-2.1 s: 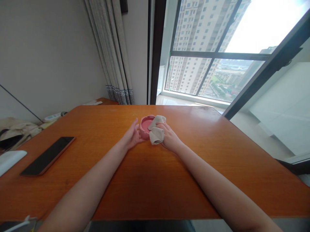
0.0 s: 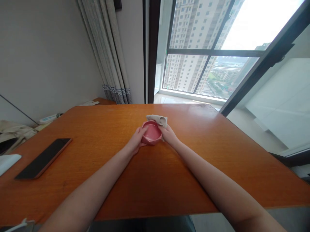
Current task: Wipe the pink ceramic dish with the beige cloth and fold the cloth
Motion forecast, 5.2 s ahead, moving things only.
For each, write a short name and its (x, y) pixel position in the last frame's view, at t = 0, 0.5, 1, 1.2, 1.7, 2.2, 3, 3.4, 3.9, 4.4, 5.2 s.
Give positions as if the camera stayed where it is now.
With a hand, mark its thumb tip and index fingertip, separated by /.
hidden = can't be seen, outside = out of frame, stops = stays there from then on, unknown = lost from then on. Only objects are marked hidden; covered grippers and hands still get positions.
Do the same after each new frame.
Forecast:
pink ceramic dish: (152, 132) (152, 131) (150, 131) (146, 127) (147, 131) (149, 130) (149, 126) (152, 129) (150, 131) (151, 131) (145, 131)
left hand: (147, 126)/(147, 126) (147, 125)/(143, 121) (145, 126)/(141, 120) (144, 124)/(140, 119) (143, 125)/(144, 122) (144, 124)/(147, 123) (145, 125)/(146, 122) (146, 124)/(149, 121) (144, 124)/(147, 123) (146, 126)/(146, 123) (139, 125)/(141, 124)

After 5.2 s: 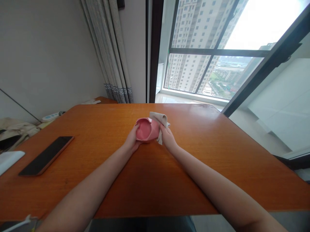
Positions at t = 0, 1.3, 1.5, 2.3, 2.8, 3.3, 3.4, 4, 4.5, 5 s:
pink ceramic dish: (147, 130) (148, 130) (151, 130) (148, 132) (147, 130) (185, 122) (195, 120) (196, 122) stops
beige cloth: (160, 122) (160, 131) (163, 132) (160, 135) (153, 142) (152, 137) (152, 136) (152, 136) (151, 135) (144, 140)
left hand: (141, 124)/(143, 124) (140, 124)/(141, 121) (143, 125)/(142, 124) (141, 124)/(143, 123) (140, 124)/(141, 123) (160, 148)/(159, 139) (160, 148)/(159, 142) (157, 146)/(157, 146) (145, 128)/(144, 127) (106, 135)/(104, 134)

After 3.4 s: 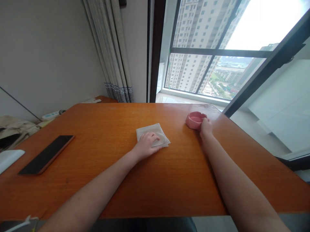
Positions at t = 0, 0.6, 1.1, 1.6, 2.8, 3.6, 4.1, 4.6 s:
beige cloth: (153, 136) (153, 136) (153, 134) (146, 140) (148, 138) (145, 131) (145, 128) (144, 131)
left hand: (162, 148)/(161, 142) (159, 146)/(159, 146) (146, 127)/(146, 127) (107, 134)/(105, 134) (141, 136)/(142, 129) (128, 130)/(123, 131) (144, 129)/(146, 126) (156, 135)/(158, 133)
right hand: (204, 119)/(203, 118) (207, 122)/(204, 120) (159, 130)/(159, 117) (154, 143)/(154, 133) (156, 134)/(161, 126) (161, 130)/(162, 126) (153, 136)/(152, 133) (155, 136)/(152, 132)

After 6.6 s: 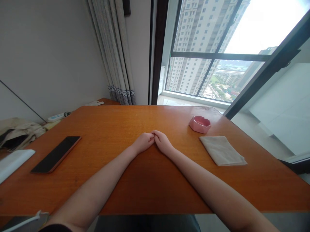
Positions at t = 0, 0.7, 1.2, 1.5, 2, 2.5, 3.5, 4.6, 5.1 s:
pink ceramic dish: (200, 124) (200, 124) (199, 124) (200, 124) (158, 127) (109, 121) (101, 126) stops
beige cloth: (222, 150) (222, 150) (222, 150) (222, 150) (222, 150) (222, 150) hidden (104, 158) (91, 154)
left hand: (154, 139)/(152, 144) (154, 140)/(151, 144) (155, 139)/(149, 143) (154, 138)/(149, 143) (157, 142)/(158, 136) (115, 128)/(110, 124) (110, 127)/(104, 123) (110, 154)/(106, 160) (120, 138)/(119, 141)
right hand: (155, 137)/(148, 137) (155, 139)/(150, 140) (190, 125)/(196, 120) (195, 126)/(198, 127) (159, 140)/(159, 138) (174, 128)/(172, 124) unknown

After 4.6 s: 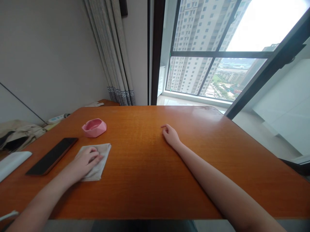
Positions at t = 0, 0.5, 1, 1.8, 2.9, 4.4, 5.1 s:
pink ceramic dish: (94, 128) (94, 128) (94, 128) (94, 128) (147, 127) (155, 133) (156, 133)
beige cloth: (93, 161) (77, 158) (77, 158) (77, 158) (77, 158) hidden (171, 101)
left hand: (102, 156)/(99, 163) (113, 140)/(112, 143) (157, 133)/(157, 134) (153, 134)/(154, 136) (150, 135)/(148, 133) unknown
right hand: (164, 130)/(161, 128) (160, 131)/(158, 132) (158, 133)/(156, 133) (157, 133)/(156, 134) (167, 122)/(165, 121) (163, 123)/(161, 120) (171, 111)/(167, 112)

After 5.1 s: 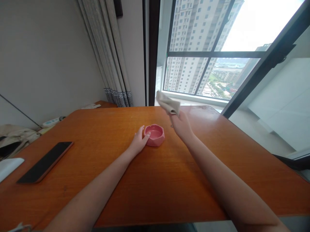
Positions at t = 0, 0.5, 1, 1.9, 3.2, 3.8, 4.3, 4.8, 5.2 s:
pink ceramic dish: (154, 135) (153, 135) (146, 128) stops
beige cloth: (168, 104) (152, 136) (147, 138) (147, 140) stops
left hand: (149, 133)/(146, 126) (147, 133)/(149, 128) (143, 128)/(140, 131) (142, 129)/(136, 124) (143, 128)/(141, 126) (141, 129)/(139, 125) (141, 130)/(139, 122) (142, 129)/(140, 124) (142, 129)/(140, 126)
right hand: (168, 113)/(164, 114) (149, 145)/(152, 141) (146, 138)/(146, 140) (146, 140)/(145, 142) stops

